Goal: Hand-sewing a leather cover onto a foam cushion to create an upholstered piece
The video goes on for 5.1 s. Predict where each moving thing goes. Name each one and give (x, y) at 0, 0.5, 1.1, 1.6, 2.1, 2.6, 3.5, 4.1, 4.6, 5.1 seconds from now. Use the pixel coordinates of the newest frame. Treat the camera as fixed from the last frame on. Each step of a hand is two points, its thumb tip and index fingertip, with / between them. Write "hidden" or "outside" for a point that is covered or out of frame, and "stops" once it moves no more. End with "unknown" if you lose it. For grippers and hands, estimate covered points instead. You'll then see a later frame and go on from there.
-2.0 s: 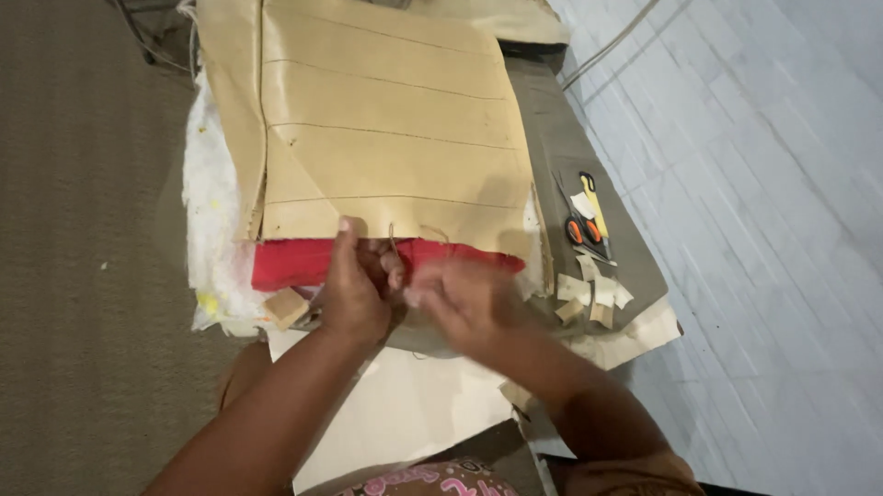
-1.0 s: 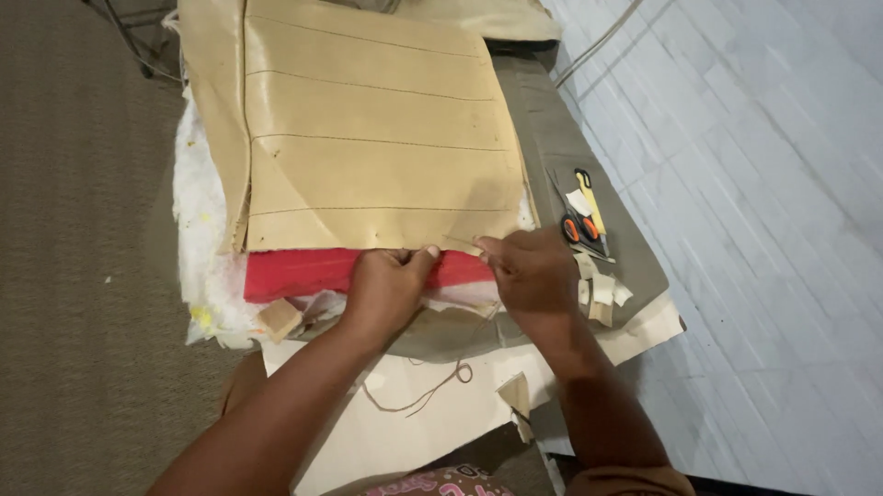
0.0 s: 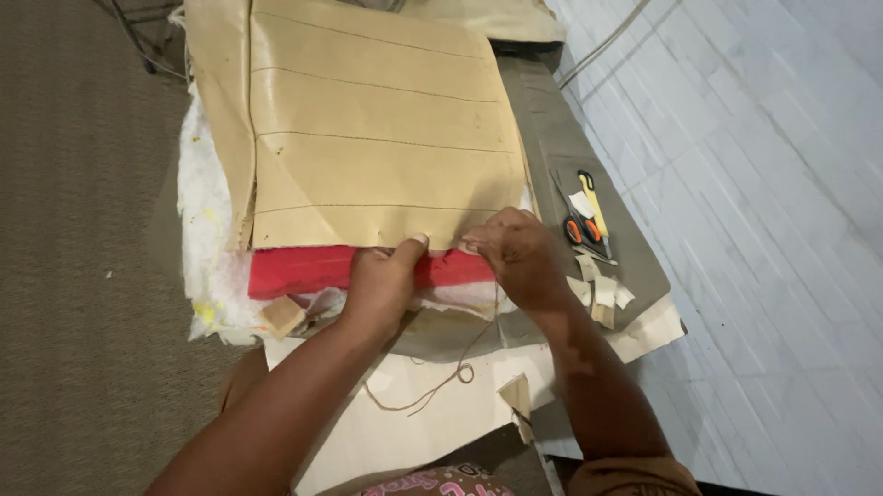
sewing needle with brown thread: (455, 240) (410, 237) hidden hidden (462, 241) (454, 241) (438, 237) (428, 234) hidden hidden
left hand: (417, 246)/(417, 266) (423, 259)/(430, 268) (433, 248)/(414, 287) (420, 257)/(422, 272) (424, 257)/(422, 271) (424, 259)/(424, 279) (396, 241)/(396, 271) (396, 243)/(402, 261) (397, 261)/(409, 264) (355, 229)/(394, 271)
right hand: (470, 238)/(469, 239) (453, 237)/(452, 224) (405, 440)/(399, 447) (410, 326)/(426, 329) (483, 253)/(482, 253) (479, 241)/(475, 248) (447, 236)/(436, 232) (448, 239)/(445, 231) (375, 242)/(371, 238) (417, 304)/(419, 295)

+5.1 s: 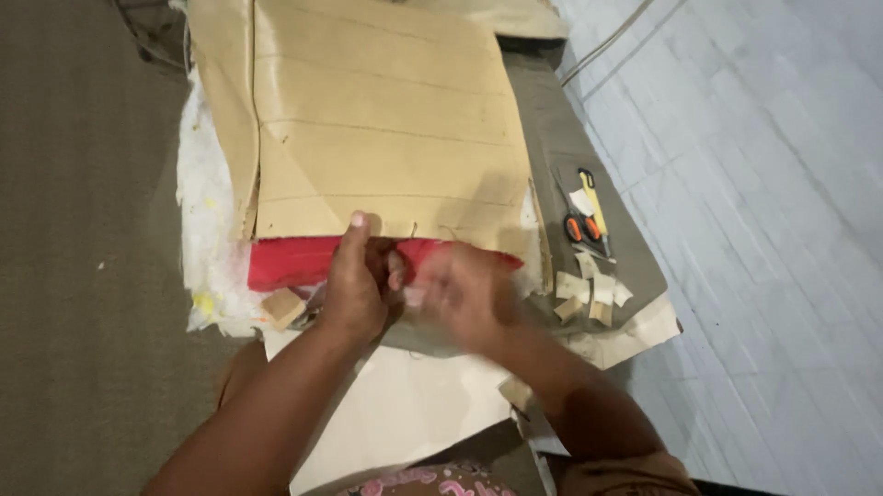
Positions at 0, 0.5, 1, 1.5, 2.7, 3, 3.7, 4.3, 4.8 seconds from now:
sewing needle with brown thread: hidden hidden (428, 234) (421, 230) (416, 227) (402, 223) (395, 234) (389, 246) (430, 241)
left hand: (359, 218)/(397, 261) (354, 217)/(387, 257) (408, 240)/(410, 254) (399, 239)/(404, 250) (371, 228)/(378, 251) (376, 224)/(390, 246) (379, 224)/(388, 246) (306, 221)/(374, 254) (378, 230)/(393, 269)
right hand: (419, 294)/(421, 285) (424, 422)/(423, 411) (460, 241)/(448, 240) (465, 234)/(442, 237) (436, 229)/(425, 227) (416, 222)/(407, 217) (352, 226)/(345, 248) (368, 272)/(392, 247) (449, 357)/(441, 344)

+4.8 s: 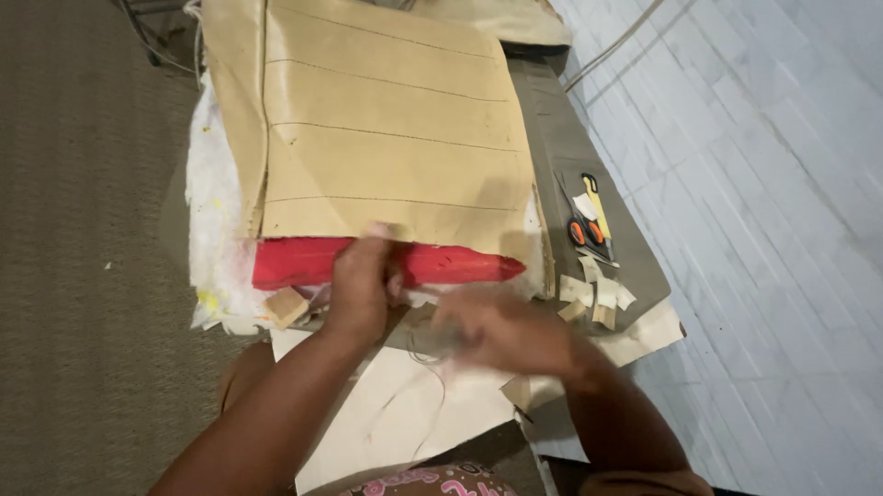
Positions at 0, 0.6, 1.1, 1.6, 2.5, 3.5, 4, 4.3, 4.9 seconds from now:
sewing needle with brown thread: (436, 242) (471, 239) (462, 235) (457, 231) (420, 227) (446, 239) (459, 245) (450, 237) (444, 235)
left hand: (384, 232)/(399, 270) (429, 254)/(432, 272) (425, 252)/(423, 273) (419, 239)/(425, 250) (422, 245)/(425, 260) (422, 248)/(430, 255) (429, 244)/(425, 270) (427, 238)/(422, 266) (420, 240)/(421, 262)
right hand: (453, 357)/(446, 344) (499, 242)/(492, 244) (484, 237)/(468, 236) (475, 232)/(466, 230) (423, 228)/(427, 226) (415, 358)/(429, 370) (471, 259)/(474, 250) (465, 246)/(470, 245) (471, 244)/(458, 241)

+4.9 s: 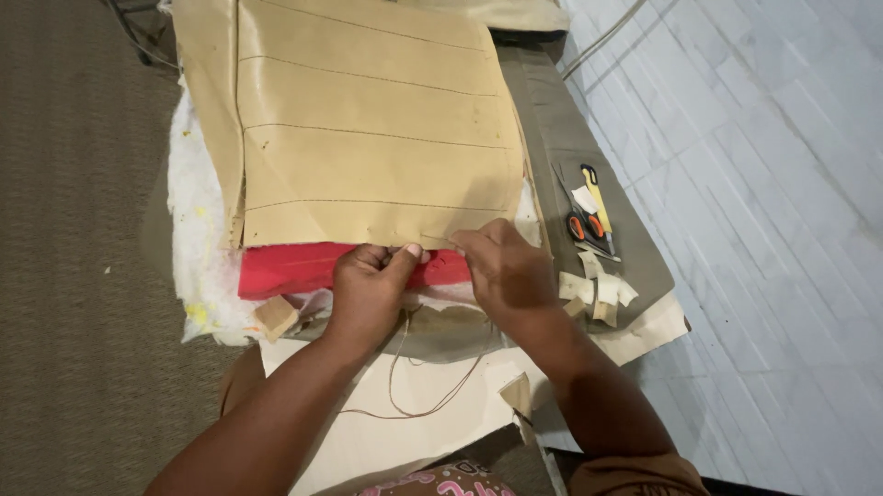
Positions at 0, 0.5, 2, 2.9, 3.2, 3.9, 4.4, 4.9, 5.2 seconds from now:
sewing needle with brown thread: (437, 237) (443, 237) hidden hidden hidden (409, 242) (420, 239) (367, 231) (335, 223)
left hand: (412, 243)/(414, 266) (380, 240)/(383, 258) (392, 235)/(397, 269) (333, 232)/(400, 262) (396, 249)/(395, 260) (396, 248)/(398, 260) (367, 241)/(381, 260) (363, 242)/(377, 273) (336, 247)/(362, 260)
right hand: (466, 245)/(452, 243) (460, 239)/(453, 237) (348, 335)/(351, 329) (392, 417)/(407, 412) (464, 292)/(436, 280) (418, 236)/(408, 233) (444, 237)/(432, 240) (391, 236)/(391, 224) (350, 222)/(349, 219)

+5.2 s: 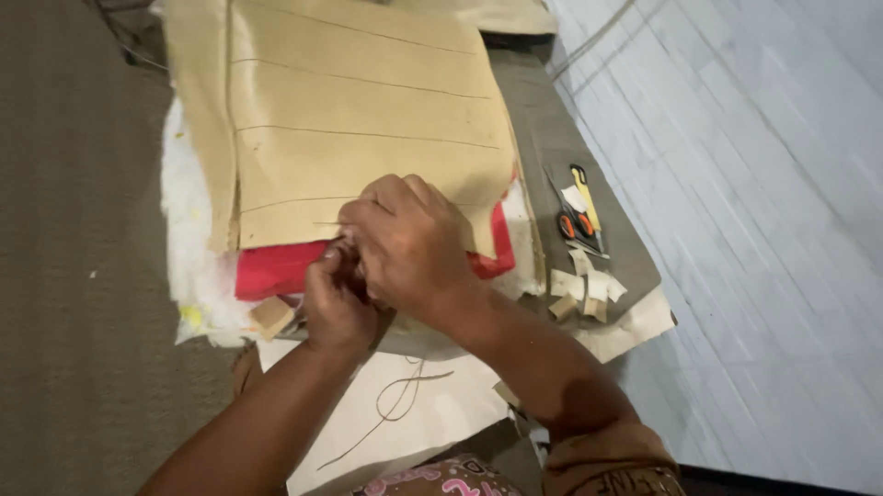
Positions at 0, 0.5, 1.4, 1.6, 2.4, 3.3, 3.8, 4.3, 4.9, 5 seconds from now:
sewing needle with brown thread: (331, 223) hidden hidden (468, 231) (459, 238) (461, 243) (458, 242) (435, 233) (415, 237) (420, 239)
left hand: (332, 247)/(358, 259) (328, 249)/(376, 299) (386, 242)/(390, 263) (442, 258)/(440, 277) (434, 253)/(445, 281) (432, 247)/(441, 261) (443, 240)/(451, 260) (438, 241)/(447, 257) (422, 260)/(431, 277) (428, 254)/(437, 268)
right hand: (346, 222)/(345, 219) (449, 467)/(439, 474) (452, 326)/(436, 323) (490, 239)/(476, 230) (492, 246)/(476, 249) (472, 245)/(467, 241) (470, 243)/(461, 242) (451, 241)/(454, 231) (425, 235)/(424, 235) (401, 279)/(392, 278)

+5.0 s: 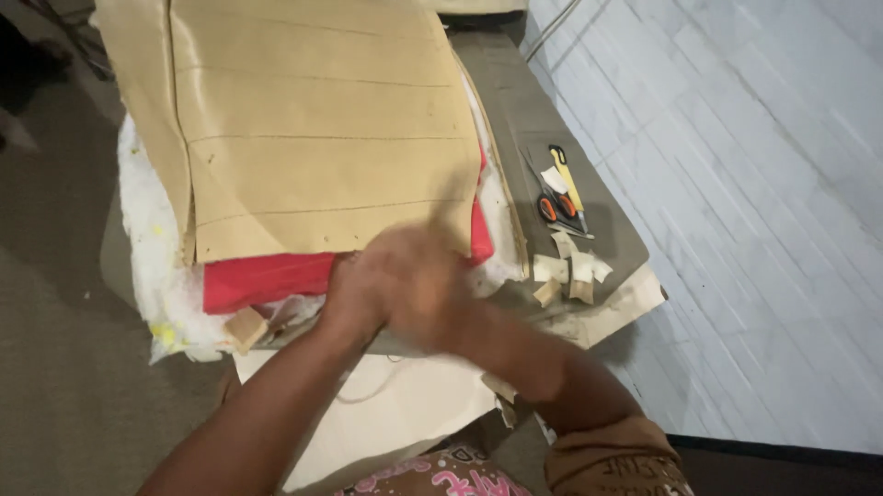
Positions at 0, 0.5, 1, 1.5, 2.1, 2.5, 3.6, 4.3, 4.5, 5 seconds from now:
sewing needle with brown thread: (390, 240) (416, 250) (422, 242) (427, 236) (429, 234) (429, 235) (406, 234) (349, 234) (357, 238) (373, 246)
left hand: (404, 252)/(415, 266) (388, 248)/(398, 287) (390, 244)/(401, 286) (412, 249)/(413, 277) (404, 245)/(410, 261) (404, 245)/(411, 259) (381, 245)/(388, 261) (385, 247)/(399, 256) (385, 237)/(369, 282) (332, 236)/(380, 274)
right hand: (369, 282)/(363, 282) (398, 256)/(423, 248) (424, 396)/(399, 377) (457, 240)/(447, 241) (464, 236)/(448, 238) (467, 235)/(452, 238) (410, 235)/(412, 220) (368, 238)/(371, 229) (355, 404)/(348, 423) (372, 248)/(395, 238)

